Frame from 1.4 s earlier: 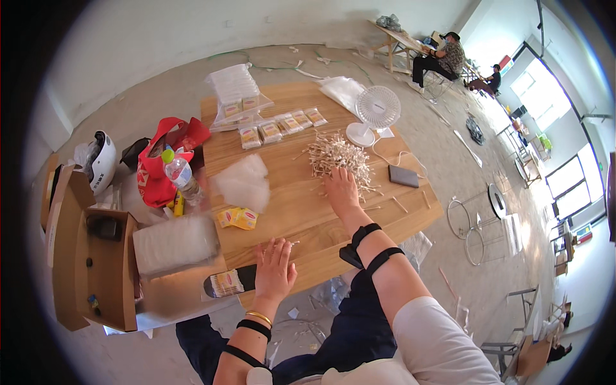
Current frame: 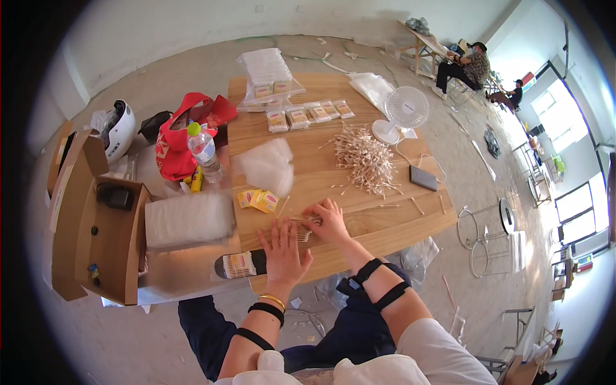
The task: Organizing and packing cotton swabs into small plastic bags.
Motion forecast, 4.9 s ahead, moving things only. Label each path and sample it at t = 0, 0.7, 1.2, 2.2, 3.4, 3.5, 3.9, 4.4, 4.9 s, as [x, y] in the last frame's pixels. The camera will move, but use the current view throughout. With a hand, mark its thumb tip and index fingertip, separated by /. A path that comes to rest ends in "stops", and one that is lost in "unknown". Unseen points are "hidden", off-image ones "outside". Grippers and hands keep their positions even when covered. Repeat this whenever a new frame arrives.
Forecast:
small bunch of cotton swabs: [308, 225] [307, 232] [303, 233] [303, 233] [299, 242] [297, 243] [297, 235] [297, 234] [296, 244]
left hand: [307, 253]/[293, 223] [307, 252]/[300, 225] [306, 252]/[292, 220] [305, 250]/[288, 219] [310, 254]/[290, 223] [309, 258]/[290, 226] [310, 251]/[292, 218] [308, 253]/[291, 219] [310, 270]/[294, 236]
right hand: [305, 221]/[306, 214] [323, 217]/[324, 213] [313, 216]/[309, 211] [323, 210]/[320, 204] [323, 228]/[326, 216] stops

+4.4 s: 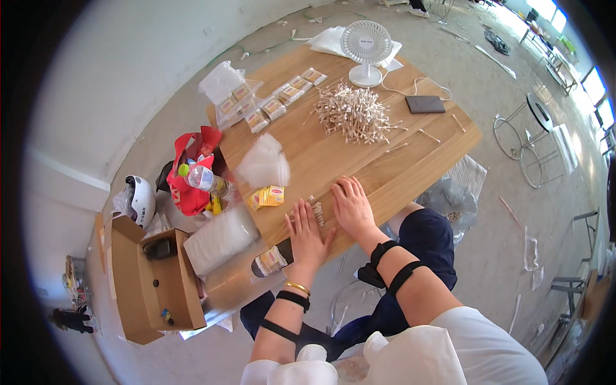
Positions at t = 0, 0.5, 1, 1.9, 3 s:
small bunch of cotton swabs: [316, 214] [319, 224] [320, 224] [319, 227] [314, 209]
left hand: [334, 227]/[304, 203] [342, 243]/[313, 218] [333, 235]/[307, 211] [345, 249]/[316, 224] [323, 211]/[297, 189]

